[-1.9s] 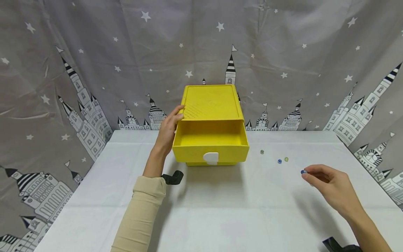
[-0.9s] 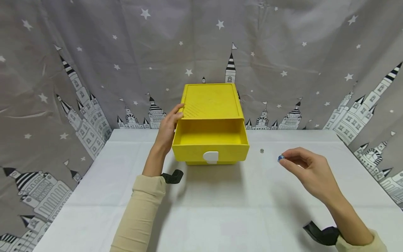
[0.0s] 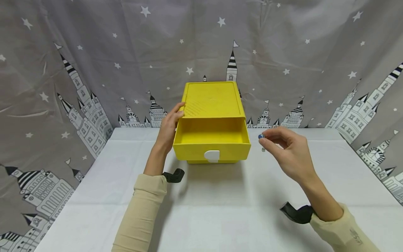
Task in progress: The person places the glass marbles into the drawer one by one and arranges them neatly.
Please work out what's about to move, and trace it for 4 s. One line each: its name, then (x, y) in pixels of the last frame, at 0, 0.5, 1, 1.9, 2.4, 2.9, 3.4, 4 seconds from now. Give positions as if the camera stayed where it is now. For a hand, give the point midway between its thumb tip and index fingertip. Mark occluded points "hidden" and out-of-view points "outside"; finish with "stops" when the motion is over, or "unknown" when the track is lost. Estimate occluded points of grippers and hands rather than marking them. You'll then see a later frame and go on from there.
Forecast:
blue glass marble: (261, 137) (243, 130) (238, 138) hidden hidden hidden hidden hidden
right hand: (253, 139) (235, 132) (234, 131) (243, 133) (251, 138) (265, 145) (274, 157) (290, 164)

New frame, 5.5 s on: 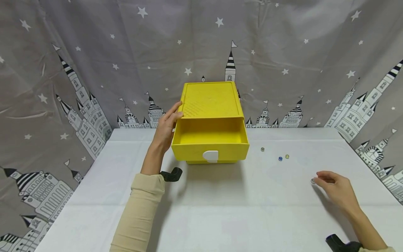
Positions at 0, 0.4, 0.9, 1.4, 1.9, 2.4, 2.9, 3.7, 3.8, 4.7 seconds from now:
clear glass marble: (313, 181) (313, 181) (312, 182) (312, 182) (313, 181) (312, 179) (310, 175) (304, 172) (302, 172) (296, 166)
right hand: (307, 176) (306, 178) (305, 181) (305, 182) (305, 181) (304, 179) (301, 175) (295, 172) (294, 172) (287, 167)

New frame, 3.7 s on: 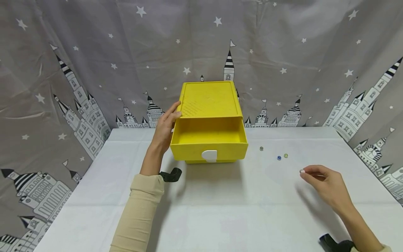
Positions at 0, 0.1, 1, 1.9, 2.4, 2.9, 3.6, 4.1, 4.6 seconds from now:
clear glass marble: (302, 172) (301, 171) (294, 165) (271, 153) (256, 141) (241, 132) (236, 140) (229, 141) hidden
right hand: (294, 171) (292, 171) (286, 166) (263, 155) (249, 143) (234, 135) (233, 133) (236, 133) (240, 134)

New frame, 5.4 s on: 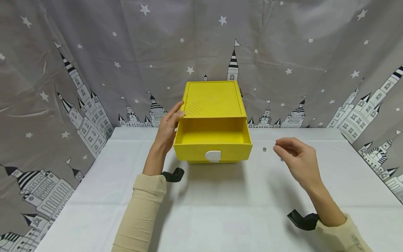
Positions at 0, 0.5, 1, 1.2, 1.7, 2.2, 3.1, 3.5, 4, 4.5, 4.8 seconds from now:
right hand: (267, 145) (276, 149) (281, 147) (281, 147) (276, 150) (275, 156) (274, 159) stops

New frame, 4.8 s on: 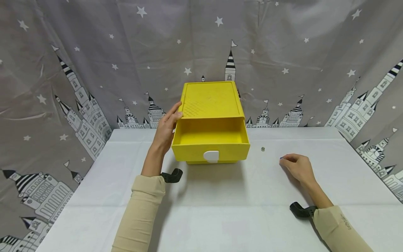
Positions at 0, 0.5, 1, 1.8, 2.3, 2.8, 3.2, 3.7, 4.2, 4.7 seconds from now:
blue glass marble: (281, 158) (282, 156) (284, 150) (288, 146) (286, 143) (280, 143) (272, 140) (257, 135) (249, 131) (243, 130)
right hand: (274, 159) (275, 156) (276, 151) (279, 146) (278, 145) (272, 144) (265, 141) (250, 137) (242, 132) (235, 132)

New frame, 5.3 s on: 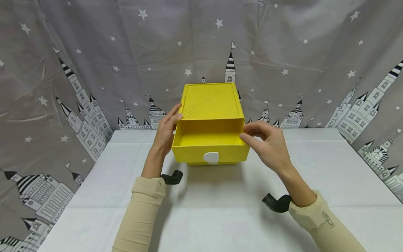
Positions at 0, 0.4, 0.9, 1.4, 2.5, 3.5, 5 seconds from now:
right hand: (235, 133) (237, 133) (245, 138) (256, 145) (283, 153) (280, 151) (280, 157)

